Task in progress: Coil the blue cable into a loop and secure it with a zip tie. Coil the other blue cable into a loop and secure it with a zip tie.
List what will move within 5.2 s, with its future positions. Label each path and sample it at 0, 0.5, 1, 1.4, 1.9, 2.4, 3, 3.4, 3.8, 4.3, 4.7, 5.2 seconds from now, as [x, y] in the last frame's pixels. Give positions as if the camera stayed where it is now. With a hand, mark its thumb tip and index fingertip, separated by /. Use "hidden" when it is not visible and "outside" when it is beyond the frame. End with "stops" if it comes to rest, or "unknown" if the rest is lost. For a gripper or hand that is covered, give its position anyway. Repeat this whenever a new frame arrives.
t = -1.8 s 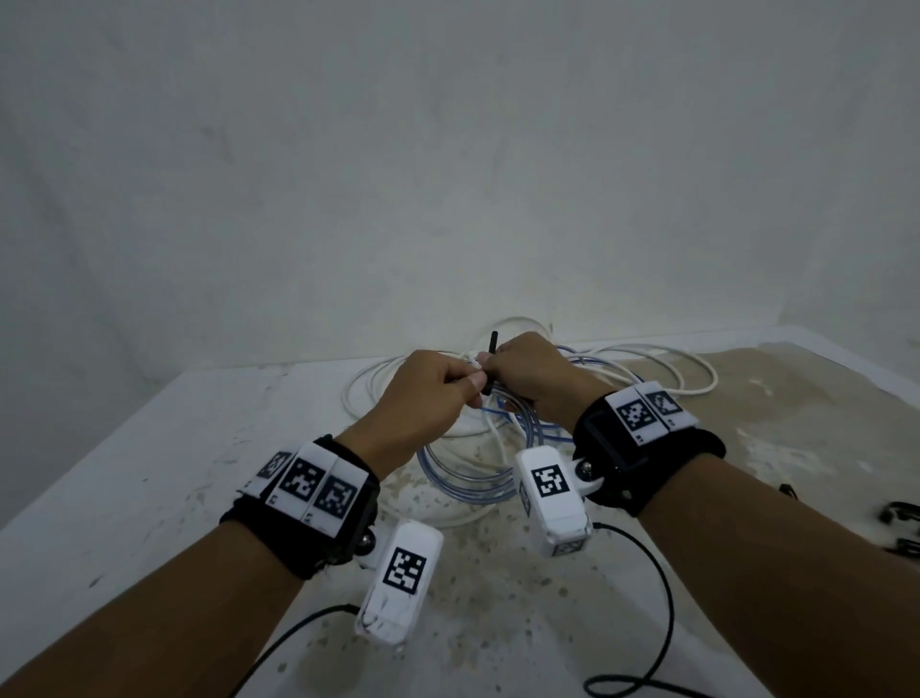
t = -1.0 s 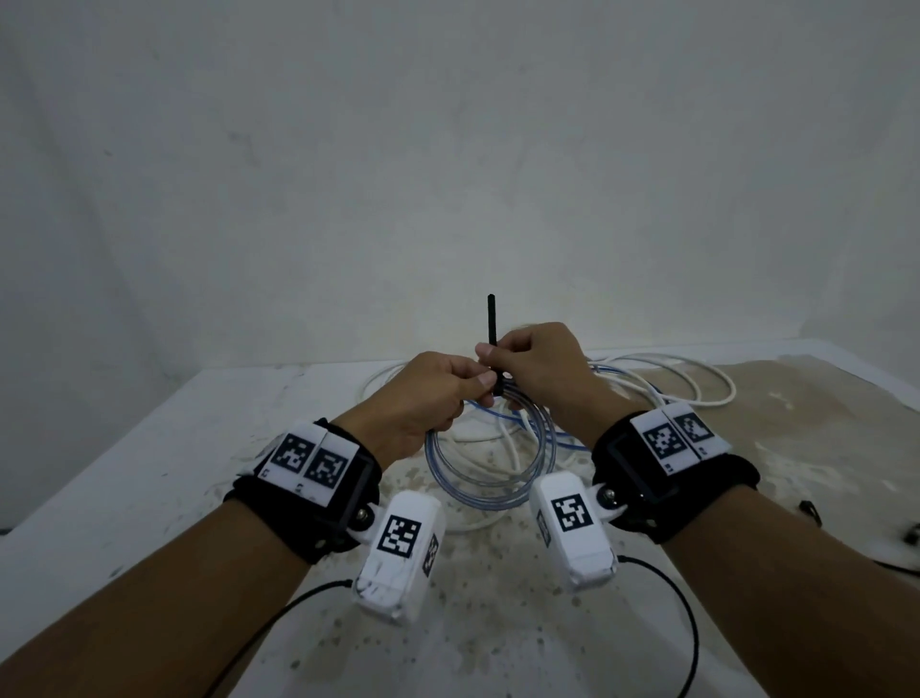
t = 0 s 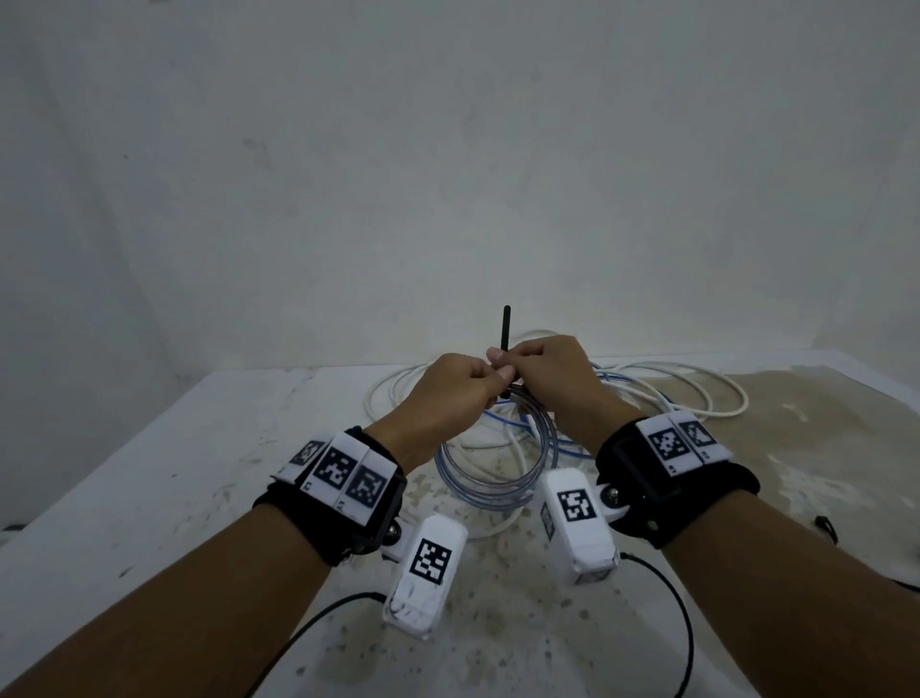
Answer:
blue cable: [496, 450] [479, 466] [465, 463] [468, 472] [473, 470] [466, 491] [368, 417] [218, 383] [179, 381] [197, 363] [202, 375] [201, 370]
black zip tie: [506, 337] [493, 355] [481, 348] [488, 349] [504, 342] [496, 373] [398, 363] [250, 351] [231, 358] [234, 352] [236, 364] [282, 365]
left hand: [509, 362]/[495, 400] [490, 387]/[483, 408] [483, 383]/[486, 406] [483, 392]/[482, 419] [510, 380]/[513, 409] [502, 411]/[500, 432] [385, 346]/[392, 374] [218, 354]/[239, 361] [178, 388]/[201, 383] [192, 394]/[196, 403] [189, 397]/[194, 406] [195, 393]/[199, 405]
right hand: [489, 350]/[494, 375] [476, 361]/[488, 379] [467, 356]/[468, 385] [484, 354]/[468, 368] [495, 354]/[481, 362] [493, 378]/[483, 379] [406, 330]/[400, 366] [288, 337]/[272, 360] [258, 364]/[248, 374] [253, 363]/[248, 371] [228, 375]/[252, 376] [239, 376]/[262, 385]

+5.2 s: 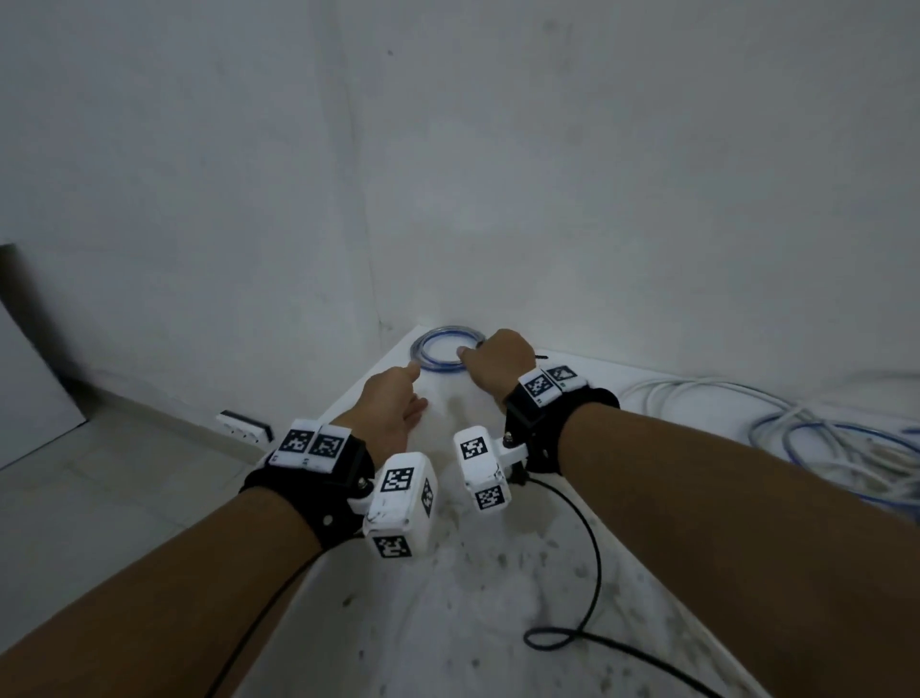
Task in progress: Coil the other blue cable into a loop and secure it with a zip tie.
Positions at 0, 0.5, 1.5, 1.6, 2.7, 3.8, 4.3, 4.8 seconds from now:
blue cable: [447, 348] [472, 361] stops
blue cable: [834, 453] [864, 475] [865, 523] [838, 514] outside outside outside [910, 489]
left hand: [418, 363]/[414, 374] [722, 413]/[712, 407] [858, 335]/[845, 353] [843, 308]/[859, 334] [761, 341]/[789, 286] [768, 303]/[741, 351] [779, 347]/[730, 392] [671, 418]/[637, 452]
right hand: [461, 350]/[480, 364] outside outside outside outside outside outside outside

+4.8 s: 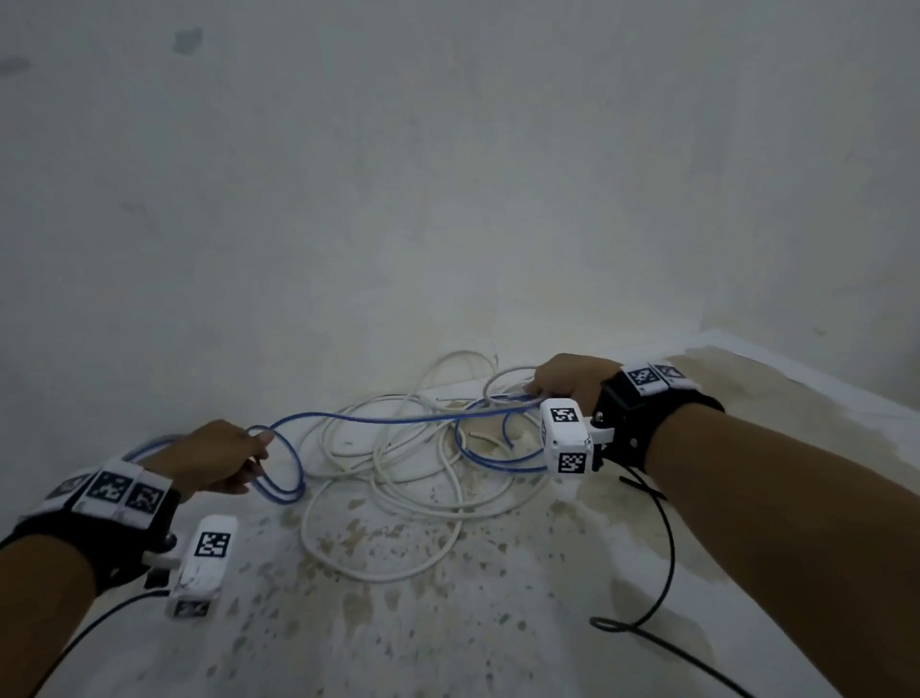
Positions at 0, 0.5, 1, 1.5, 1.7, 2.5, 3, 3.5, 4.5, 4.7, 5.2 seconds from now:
blue cable: [388, 419] [386, 376] [411, 399] [384, 399] [378, 410] [401, 404] [397, 409] [391, 407] [380, 418] [386, 420] [413, 346]
left hand: [269, 435]/[260, 466] [337, 363]/[331, 338] [368, 420]/[379, 456] [341, 372]/[352, 371] [314, 375]/[322, 369] [383, 348]/[380, 346] [368, 346]/[388, 346] [375, 342]/[383, 355] [363, 349]/[362, 374] [367, 347]/[371, 369] [399, 367]/[411, 432]
right hand: [528, 395]/[530, 402] [509, 288]/[498, 303] [530, 297]/[509, 311] [443, 325]/[425, 346] [432, 333]/[418, 353] [408, 323]/[400, 344] [397, 341]/[381, 345] [397, 338]/[390, 351] [359, 352]/[380, 391] [364, 354]/[380, 389] [416, 280]/[410, 309]

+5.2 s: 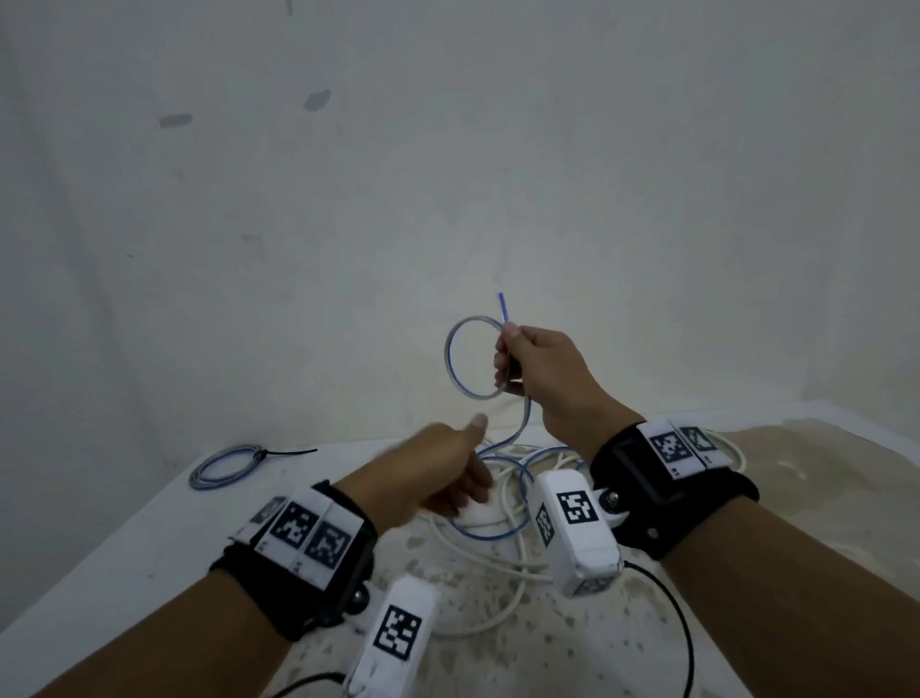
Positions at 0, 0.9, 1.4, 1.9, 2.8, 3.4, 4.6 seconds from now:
blue cable: [496, 391] [441, 359] [471, 407] [489, 392] [466, 400] [484, 418] [457, 425]
left hand: [480, 411]/[487, 481] [457, 385]/[465, 409] [443, 418]/[446, 433] [461, 401]/[453, 390] [427, 389]/[449, 383] [438, 395]/[453, 402] [450, 400]/[452, 419]
right hand: [505, 325]/[497, 353] [525, 360]/[511, 379] [494, 383]/[492, 400] [516, 371]/[507, 392] [482, 398]/[480, 415] [488, 396]/[485, 419] [541, 369]/[473, 421]

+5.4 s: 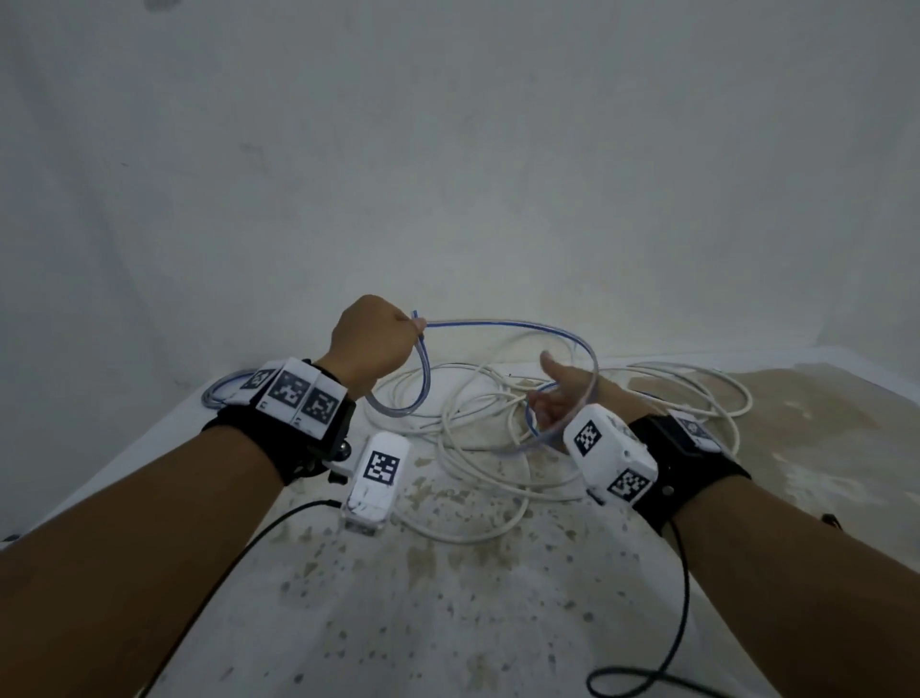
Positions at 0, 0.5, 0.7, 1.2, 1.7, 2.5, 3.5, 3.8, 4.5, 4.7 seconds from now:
blue cable: [474, 353] [464, 384] [462, 388] [461, 381] [478, 341] [479, 321] [448, 368] [440, 358] [447, 340] [464, 353]
left hand: [421, 317]/[402, 355] [461, 315]/[456, 340] [463, 298]/[462, 328] [462, 295]/[470, 320] [460, 292]/[442, 308] [439, 315]/[452, 310] [457, 303]/[465, 331] [429, 280]/[450, 295] [401, 271]/[432, 287] [432, 296]/[452, 318]
right hand: [541, 363]/[532, 392] [497, 288]/[486, 325] [478, 292]/[450, 333] [473, 312]/[455, 341] [511, 282]/[502, 309] [520, 293]/[511, 317] [451, 322]/[453, 358] [521, 293]/[496, 306] [485, 290]/[463, 329] [499, 296]/[491, 333]

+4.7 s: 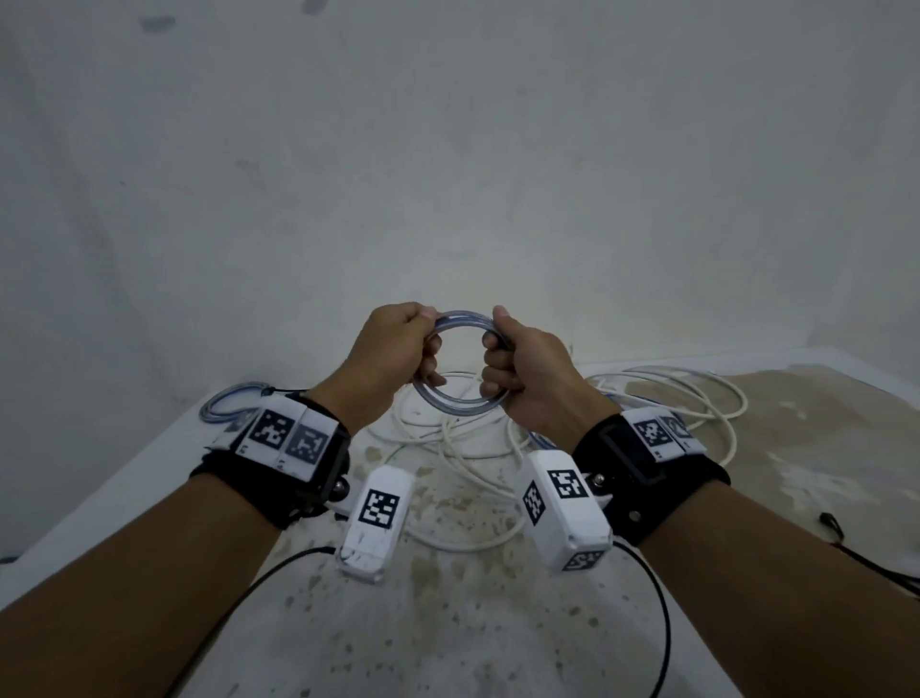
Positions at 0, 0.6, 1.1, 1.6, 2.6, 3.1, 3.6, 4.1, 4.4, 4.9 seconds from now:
blue cable: [463, 363] [466, 384] [505, 399] [584, 418] [604, 455] [467, 434] [483, 397] [478, 396] [475, 395] [452, 387]
black zip tie: hidden hidden hidden hidden hidden [464, 366] [497, 351] [477, 366] [476, 354] [442, 349]
left hand: [431, 306]/[451, 328] [465, 328]/[462, 341] [501, 341]/[494, 354] [575, 352]/[572, 370] [608, 388]/[603, 410] [466, 382]/[466, 392] [483, 344]/[483, 357] [472, 344]/[476, 354] [463, 342]/[469, 338] [439, 343]/[448, 352]
right hand: [496, 306]/[490, 342] [495, 321]/[474, 358] [523, 334]/[510, 368] [607, 363]/[613, 382] [700, 391]/[693, 392] [459, 353]/[453, 352] [491, 327]/[484, 323] [474, 326]/[467, 323] [478, 326]/[470, 322] [465, 348]/[445, 326]

